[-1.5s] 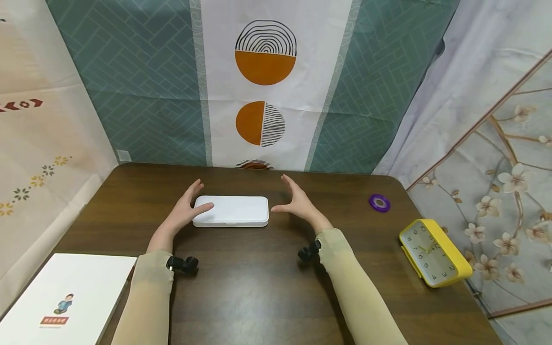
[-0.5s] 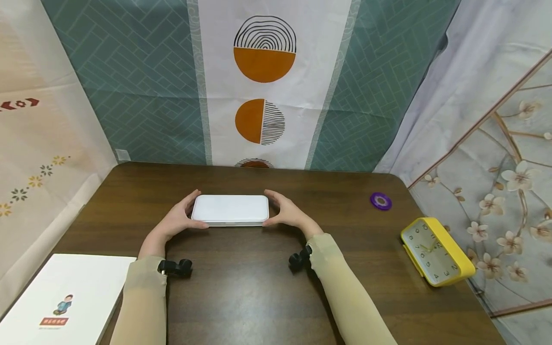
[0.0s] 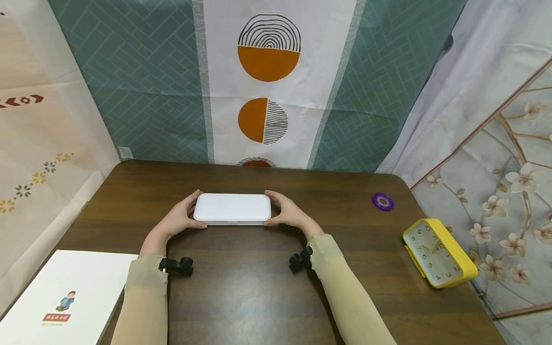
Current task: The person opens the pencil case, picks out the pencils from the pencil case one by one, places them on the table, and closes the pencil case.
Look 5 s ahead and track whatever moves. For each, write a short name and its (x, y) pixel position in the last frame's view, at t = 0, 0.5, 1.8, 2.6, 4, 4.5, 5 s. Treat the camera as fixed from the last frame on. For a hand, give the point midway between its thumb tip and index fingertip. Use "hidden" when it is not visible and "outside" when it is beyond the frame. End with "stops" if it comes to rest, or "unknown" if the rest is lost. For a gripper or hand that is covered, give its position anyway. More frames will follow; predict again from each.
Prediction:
right hand: (261, 207) (261, 207) (262, 206) (261, 209) (265, 183) (265, 174) (264, 170)

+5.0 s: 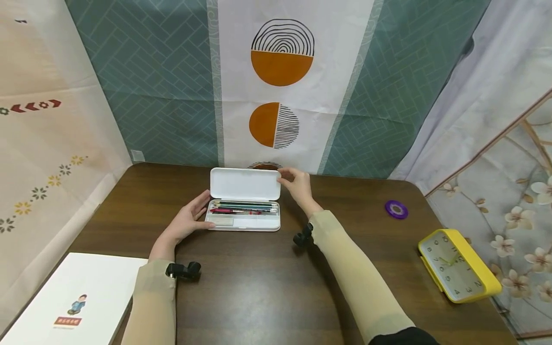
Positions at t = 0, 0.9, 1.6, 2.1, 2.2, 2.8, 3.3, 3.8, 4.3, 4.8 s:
right hand: (275, 175) (273, 180) (274, 177) (275, 177) (275, 179) (266, 198) (264, 206) (263, 208) stops

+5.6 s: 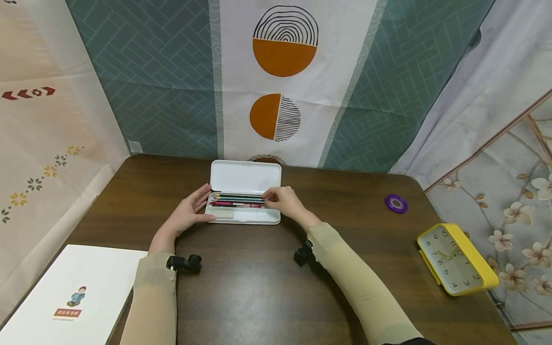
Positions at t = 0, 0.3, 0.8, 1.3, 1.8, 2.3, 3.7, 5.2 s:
black pencil with white markings: (244, 199) (244, 199) (244, 199) (245, 199) (245, 196) (260, 188) (315, 202) (312, 206)
right hand: (261, 201) (262, 200) (262, 199) (262, 200) (263, 197) (284, 189) (332, 202) (329, 204)

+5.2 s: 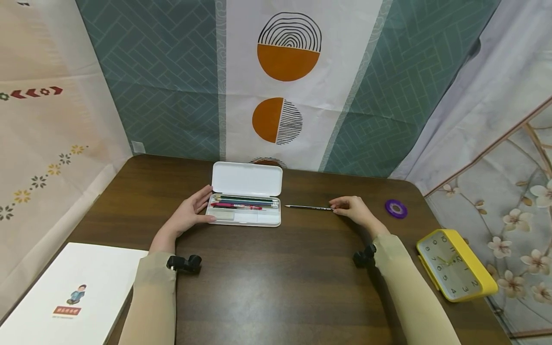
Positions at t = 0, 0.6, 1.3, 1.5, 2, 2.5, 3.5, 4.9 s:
right hand: (329, 207) (321, 199) (277, 193) (270, 196) (262, 202) (262, 204) (262, 204) (268, 200)

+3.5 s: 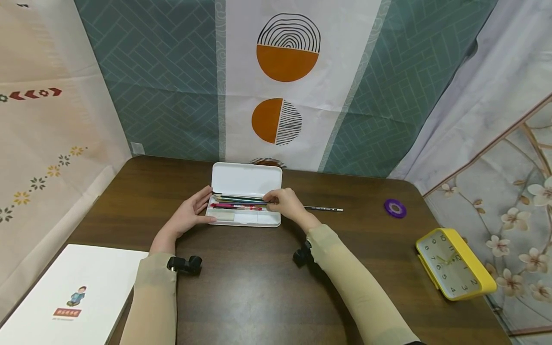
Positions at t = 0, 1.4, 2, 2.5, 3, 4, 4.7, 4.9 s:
purple pencil: (245, 201) (246, 199) (252, 198) (266, 198) (284, 190) (315, 208) (316, 212) (317, 213)
right hand: (262, 204) (268, 201) (278, 200) (290, 197) (309, 193) (335, 208) (334, 212) (334, 213)

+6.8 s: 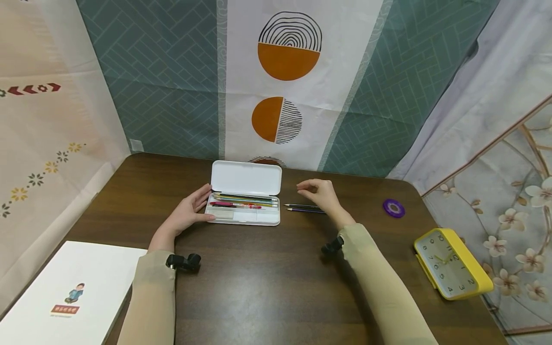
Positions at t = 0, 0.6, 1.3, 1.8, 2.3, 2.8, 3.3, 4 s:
right hand: (296, 189) (271, 194) (264, 202) (263, 203) (263, 203) (263, 201) (266, 198) (274, 194)

